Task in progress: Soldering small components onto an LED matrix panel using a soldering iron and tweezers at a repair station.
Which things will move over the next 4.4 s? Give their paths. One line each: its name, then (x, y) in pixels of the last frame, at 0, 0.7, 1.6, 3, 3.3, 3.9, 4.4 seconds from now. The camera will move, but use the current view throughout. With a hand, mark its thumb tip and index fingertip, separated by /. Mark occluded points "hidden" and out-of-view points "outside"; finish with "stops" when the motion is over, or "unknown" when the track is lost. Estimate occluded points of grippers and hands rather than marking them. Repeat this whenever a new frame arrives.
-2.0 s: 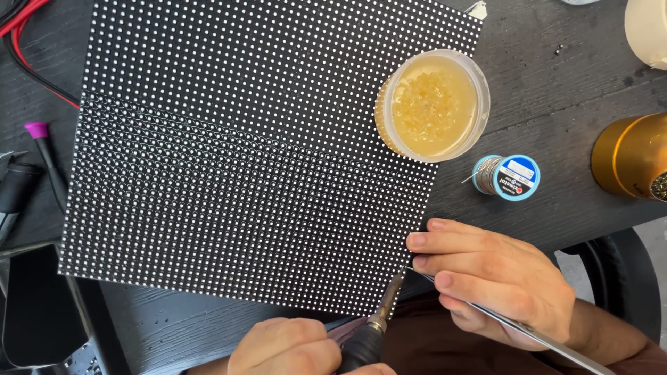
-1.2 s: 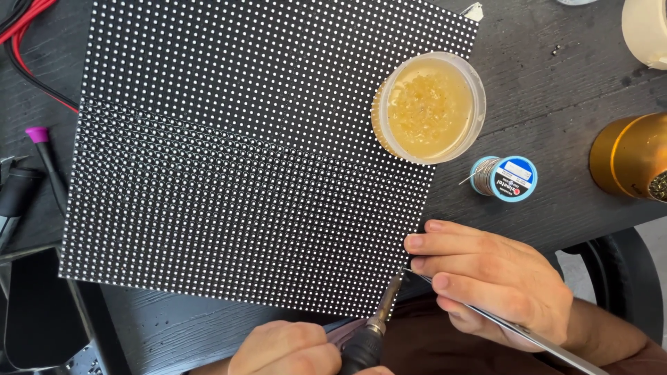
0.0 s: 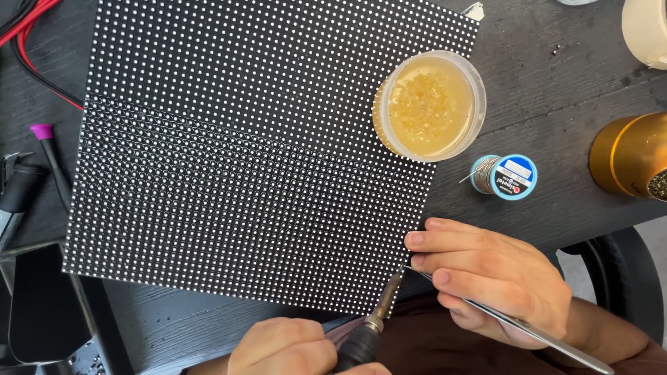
black-handled soldering iron: (365, 340) (353, 324) (367, 345) (354, 344) (437, 347) outside hidden
curved metal tweezers: (509, 320) (509, 319) (510, 319) (514, 315) outside outside hidden
left hand: (357, 337)/(376, 374) (348, 356)/(363, 349) (339, 358)/(338, 374) outside/(359, 374) outside outside unknown
right hand: (454, 302)/(440, 280) (458, 301)/(440, 280) (457, 300)/(440, 279) (464, 302)/(449, 281) outside/(505, 356) outside outside

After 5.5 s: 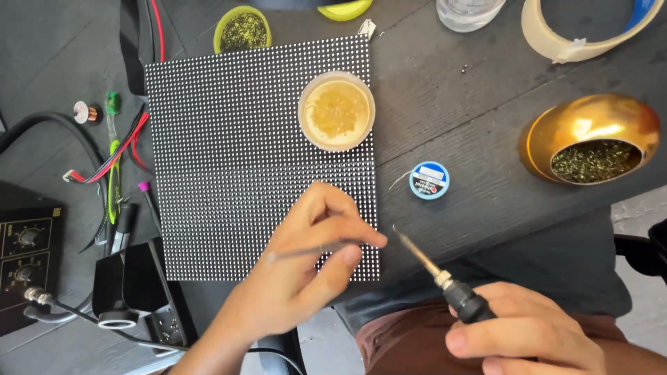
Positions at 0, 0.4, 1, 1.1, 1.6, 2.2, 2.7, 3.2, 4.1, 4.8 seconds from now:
black-handled soldering iron: (464, 300) (444, 308) (435, 296) (435, 295) (436, 297) (435, 301) (439, 313) stops
curved metal tweezers: (323, 248) (315, 233) (320, 248) (321, 247) (323, 249) (324, 252) stops
left hand: (355, 249)/(383, 241) (344, 242)/(343, 227) (345, 239)/(347, 234) (344, 238)/(347, 234) (347, 239)/(350, 233) (348, 238)/(350, 233) (350, 239)/(353, 233) (349, 236)/(347, 233) stops
right hand: outside/(491, 369) (464, 362)/(443, 351) (454, 343)/(433, 334) (451, 342)/(432, 333) (453, 341)/(429, 333) (450, 345)/(433, 340) (467, 343)/(446, 340) (459, 345)/(438, 334) (476, 335)/(446, 318) (475, 340)/(445, 321)

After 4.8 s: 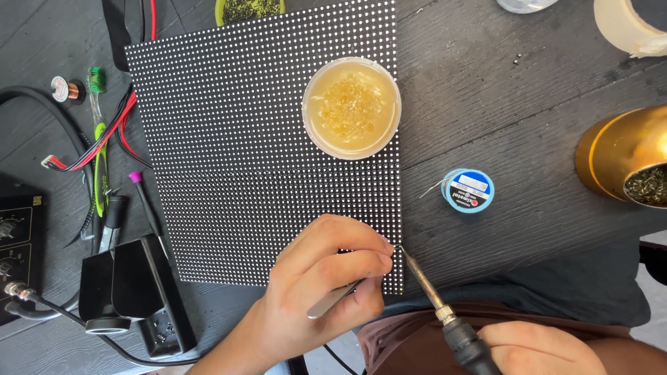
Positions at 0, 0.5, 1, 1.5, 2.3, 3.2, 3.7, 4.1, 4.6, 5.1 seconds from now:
black-handled soldering iron: (460, 336) (460, 334) (462, 335) (506, 315) (564, 298) outside (532, 333) (506, 286) (495, 276) (494, 279)
curved metal tweezers: (348, 286) (348, 287) (347, 287) (333, 285) (359, 298) (354, 331) (301, 343) (281, 341) (292, 349) (289, 358)
left hand: (378, 266)/(382, 267) (379, 267)/(380, 268) (377, 265)/(381, 266) (364, 256)/(370, 264) (382, 284)/(393, 287) (391, 318)/(393, 310) (323, 318)/(316, 319) (309, 321)/(294, 315) (308, 329)/(308, 325) (312, 337)/(306, 344)
right hand: (505, 368)/(472, 345) (498, 372)/(471, 348) (509, 366)/(472, 345) outside/(493, 358) outside outside outside outside/(591, 369) outside/(564, 353) outside/(564, 358)

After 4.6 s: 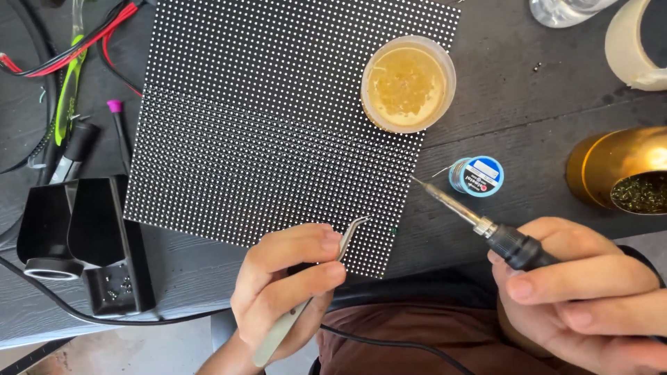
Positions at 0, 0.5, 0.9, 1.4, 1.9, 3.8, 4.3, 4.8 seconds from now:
black-handled soldering iron: (511, 245) (507, 247) (507, 245) (381, 291) (165, 341) hidden hidden hidden
curved metal tweezers: (311, 293) (306, 302) (314, 300) outside hidden hidden hidden hidden
left hand: (327, 276)/(333, 269) (330, 284)/(328, 288) (343, 283)/(328, 281) outside outside unknown
right hand: (665, 371)/(569, 312) (651, 370)/(564, 318) outside/(561, 320) outside outside (461, 332)/(422, 296) (459, 337)/(431, 302) outside/(417, 320)

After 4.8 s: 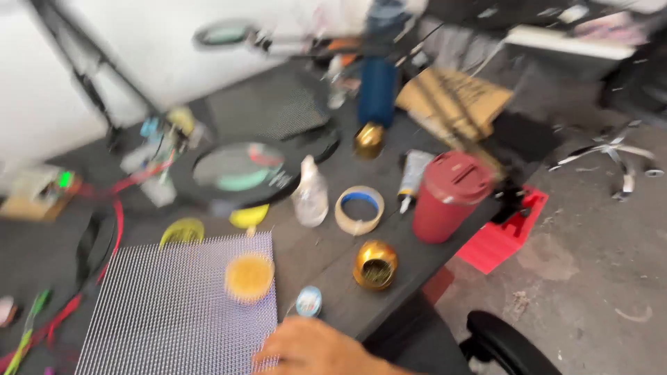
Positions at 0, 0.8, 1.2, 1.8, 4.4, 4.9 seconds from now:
right hand: outside/(255, 364) outside/(237, 357) stops

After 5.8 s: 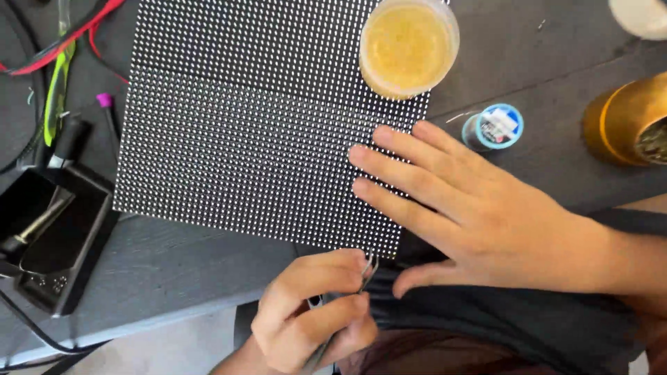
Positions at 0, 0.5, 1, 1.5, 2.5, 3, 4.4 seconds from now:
curved metal tweezers: (341, 315) (343, 301) (340, 293) (352, 296) (358, 290) stops
left hand: (367, 321)/(360, 301) (364, 293)/(325, 296) (351, 293)/(335, 302) (367, 294)/(350, 306) (370, 286)/(359, 303) (372, 285)/(363, 296) (366, 282)/(359, 303)
right hand: (386, 300)/(357, 184) (378, 283)/(351, 175) (393, 278)/(350, 173) (408, 261)/(353, 174) (413, 256)/(353, 174) stops

